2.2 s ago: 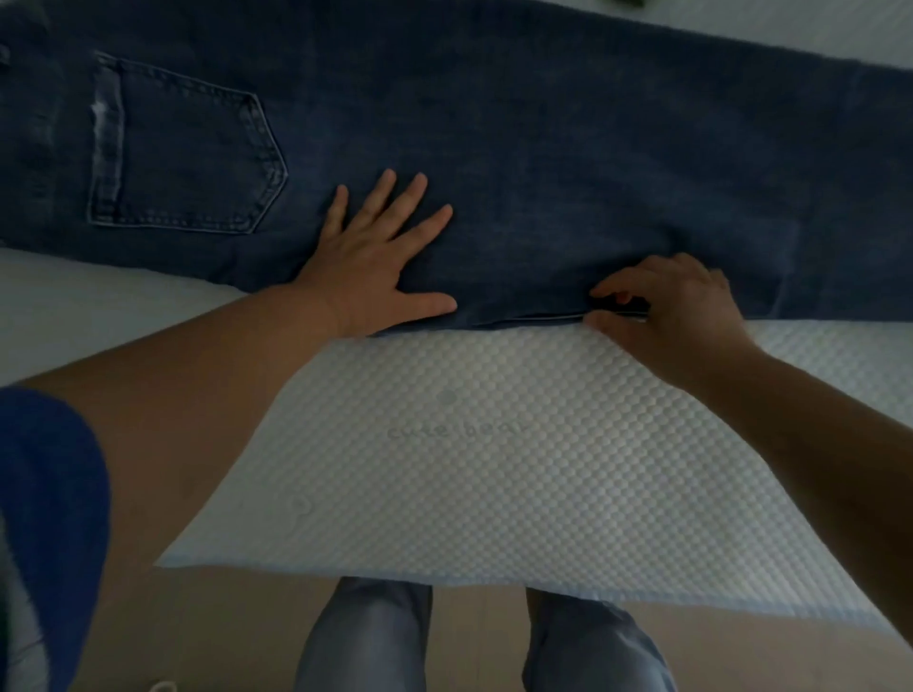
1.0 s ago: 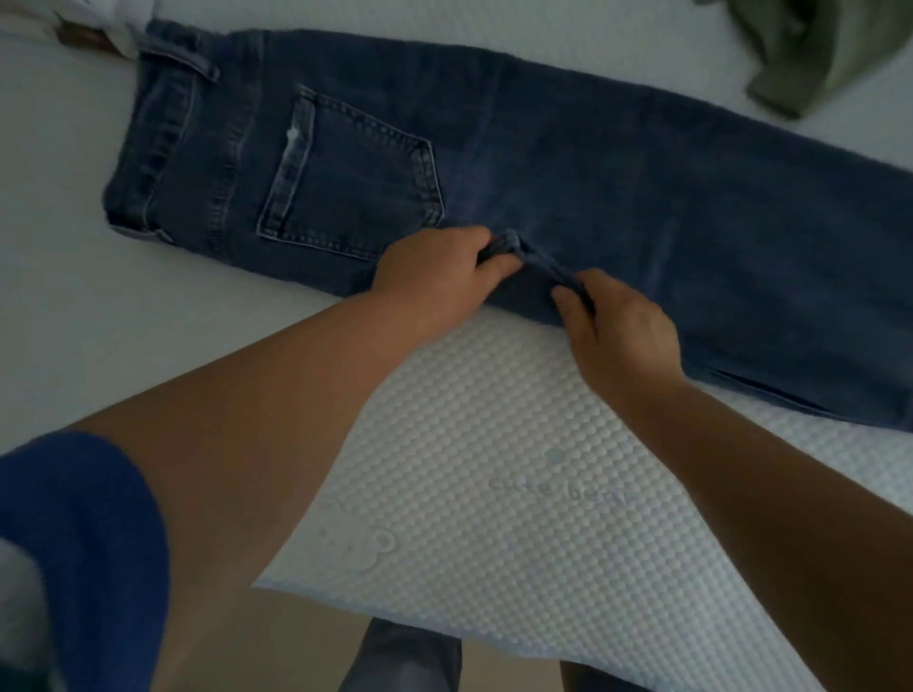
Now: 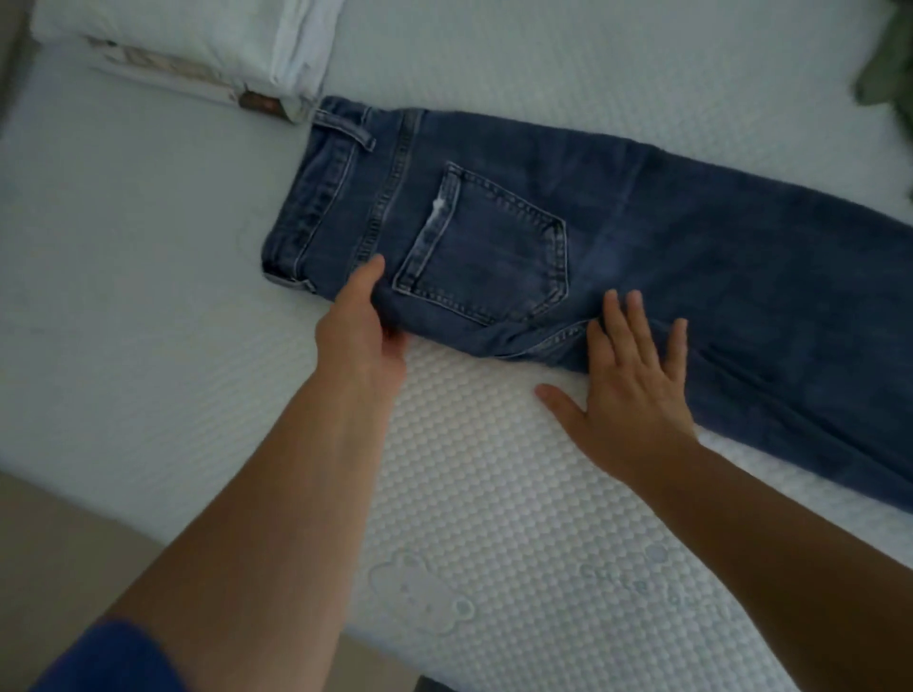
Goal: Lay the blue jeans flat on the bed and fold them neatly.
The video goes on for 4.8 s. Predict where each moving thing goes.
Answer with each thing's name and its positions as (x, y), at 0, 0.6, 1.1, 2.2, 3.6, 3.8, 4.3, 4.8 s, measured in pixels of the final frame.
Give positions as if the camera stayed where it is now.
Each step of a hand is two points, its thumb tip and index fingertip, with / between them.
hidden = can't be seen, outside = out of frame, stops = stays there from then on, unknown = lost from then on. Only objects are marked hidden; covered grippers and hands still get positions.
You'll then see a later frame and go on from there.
blue jeans: (656, 285) (783, 310) (847, 350) outside (861, 349) (804, 339) (898, 356) (709, 298)
left hand: (393, 254)/(394, 254) (693, 351)/(698, 280) (659, 388)/(678, 373) (807, 436)/(779, 385) outside (891, 464)/(884, 392) (823, 484)/(860, 424) (559, 223)/(607, 284)
right hand: (540, 378)/(593, 307) (563, 396)/(577, 341) (734, 416)/(724, 416) outside outside outside outside (529, 331)/(531, 306)

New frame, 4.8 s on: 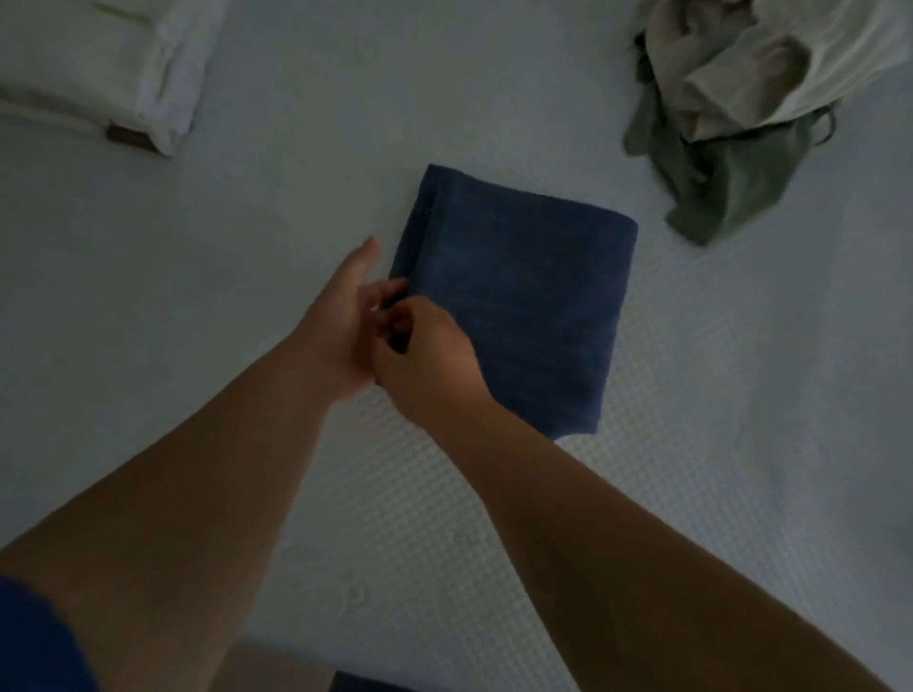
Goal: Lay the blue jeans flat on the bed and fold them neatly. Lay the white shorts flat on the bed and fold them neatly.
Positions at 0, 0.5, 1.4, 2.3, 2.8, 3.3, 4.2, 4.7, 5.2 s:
blue jeans: (511, 297) (493, 280) (412, 540) outside outside outside outside stops
white shorts: (770, 60) (770, 60) (770, 60) (770, 60) (770, 60) (770, 60) (770, 60) (772, 28) (747, 70)
left hand: (393, 243)/(435, 290) (408, 275)/(396, 295) (294, 554)/(284, 543) outside outside outside (343, 230)/(360, 213) (514, 294)/(511, 218) (514, 291)/(510, 215)
right hand: (375, 331)/(381, 311) (472, 382)/(566, 333) (502, 576)/(518, 541) outside outside (26, 1)/outside (453, 348)/(471, 333) (749, 79)/(835, 32) (685, 163)/(691, 174)

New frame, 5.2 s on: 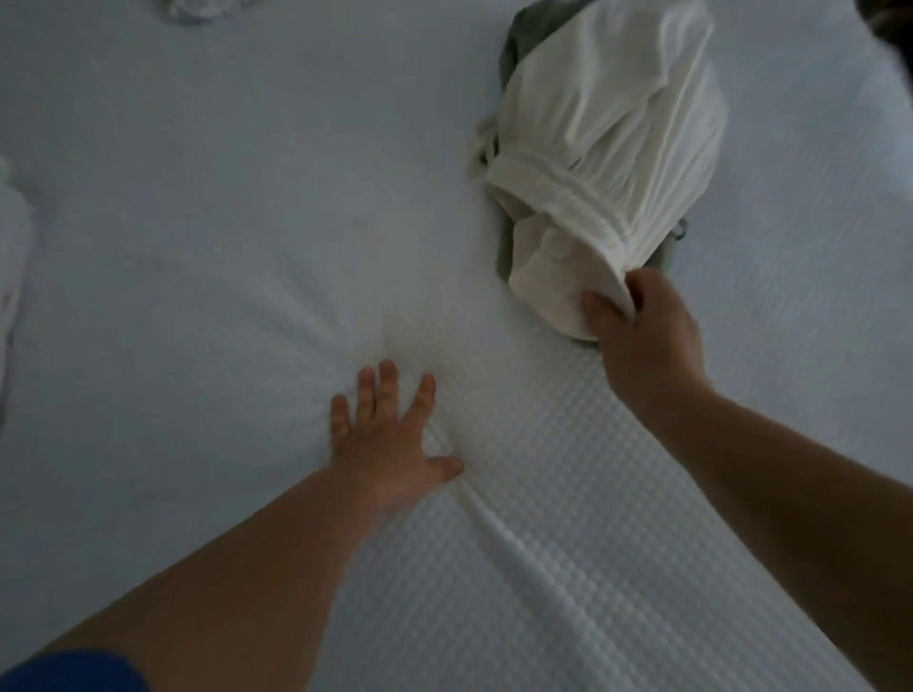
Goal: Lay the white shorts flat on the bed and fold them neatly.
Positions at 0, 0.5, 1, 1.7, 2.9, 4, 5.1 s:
white shorts: (606, 164) (634, 406) outside hidden outside outside outside

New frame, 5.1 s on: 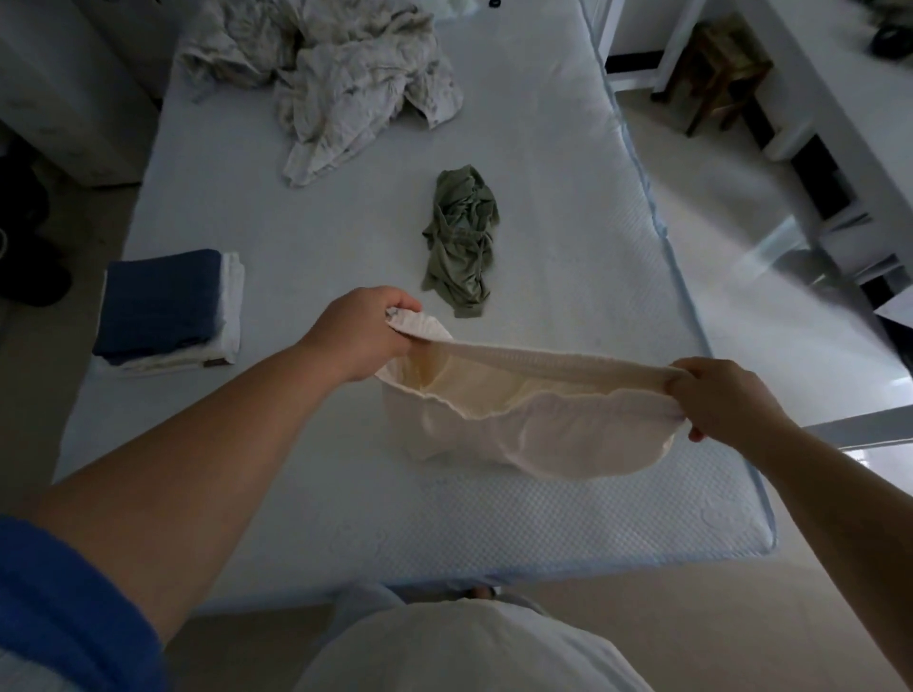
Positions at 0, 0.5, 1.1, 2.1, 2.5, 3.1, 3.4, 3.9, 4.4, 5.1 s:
white shorts: (528, 411) (520, 431) (655, 291) (479, 411) (391, 417) (377, 424) (397, 453) (402, 465) (402, 467) (398, 474)
left hand: (428, 346)/(424, 304) (384, 373)/(400, 372) (585, 135)/(609, 118) (343, 389)/(349, 380) (262, 381)/(276, 373) (282, 525)/(275, 527) (306, 535)/(304, 547) (384, 540)/(384, 525) (357, 542)/(355, 536) (337, 578)/(343, 571)
right hand: (674, 375)/(656, 377) (654, 444)/(631, 430) outside (398, 512)/(401, 497) (284, 504)/(295, 496) (348, 548)/(359, 532) (460, 565)/(472, 544) (503, 534)/(511, 516) (509, 532)/(514, 524) (530, 602)/(524, 600)

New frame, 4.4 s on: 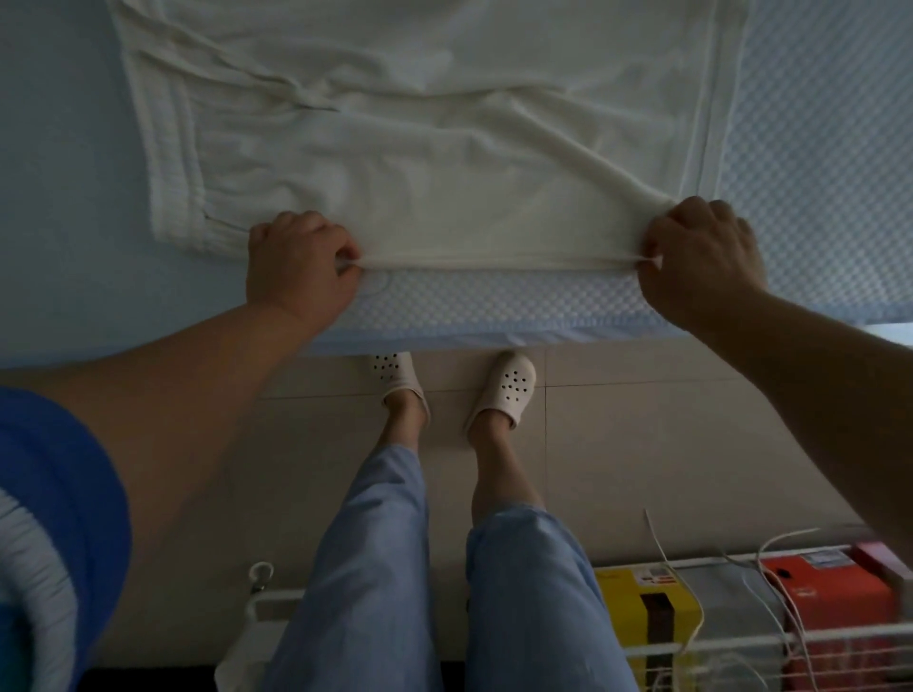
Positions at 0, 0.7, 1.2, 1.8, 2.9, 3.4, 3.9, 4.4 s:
white shorts: (435, 114) (430, 117) outside outside outside outside outside outside
left hand: (352, 265)/(346, 255) (321, 322)/(330, 312) (184, 65)/(190, 68) outside outside outside outside outside
right hand: (647, 258)/(655, 246) (669, 372)/(653, 368) (764, 66)/(781, 63) outside outside (575, 55)/(593, 30) outside outside

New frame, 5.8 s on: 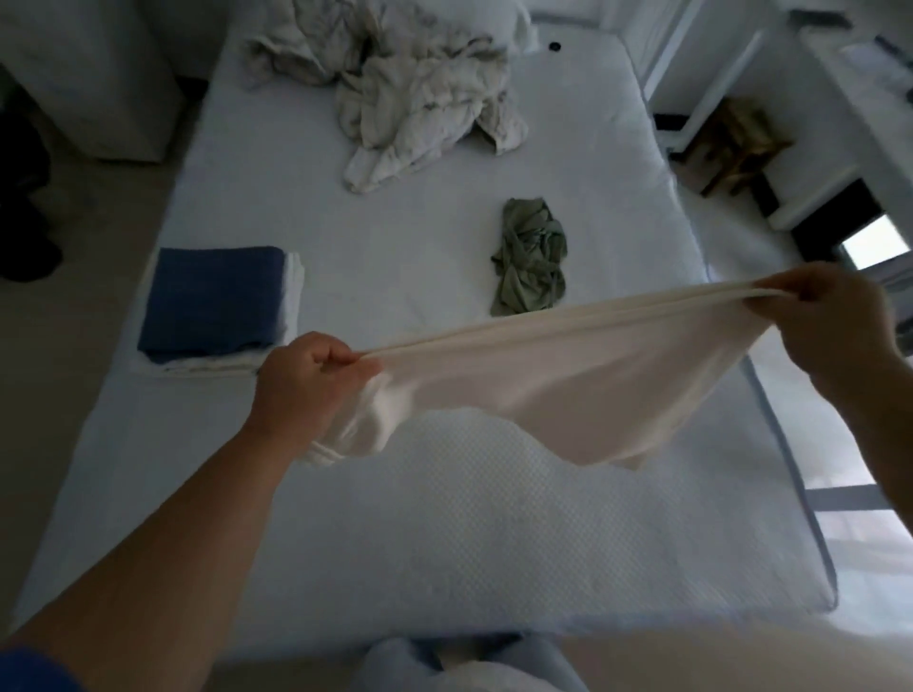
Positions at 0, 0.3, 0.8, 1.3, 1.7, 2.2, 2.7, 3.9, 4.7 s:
white shorts: (535, 374) (586, 339) (618, 309) (575, 349) (567, 489) (523, 461) (520, 452) (474, 451) (448, 460)
left hand: (378, 359)/(362, 363) (399, 328)/(375, 322) (383, 175)/(353, 195) (417, 275)/(388, 300) (380, 454)/(384, 454) (437, 391)/(435, 391) (425, 389)/(406, 379) (416, 439)/(405, 440) (357, 436)/(340, 417)
right hand: (742, 291)/(751, 282) (860, 229)/(879, 221) outside (904, 287)/(879, 257) (810, 456)/(797, 438) (616, 389)/(613, 384) (591, 383)/(591, 364) (412, 421)/(405, 414) (340, 392)/(350, 384)

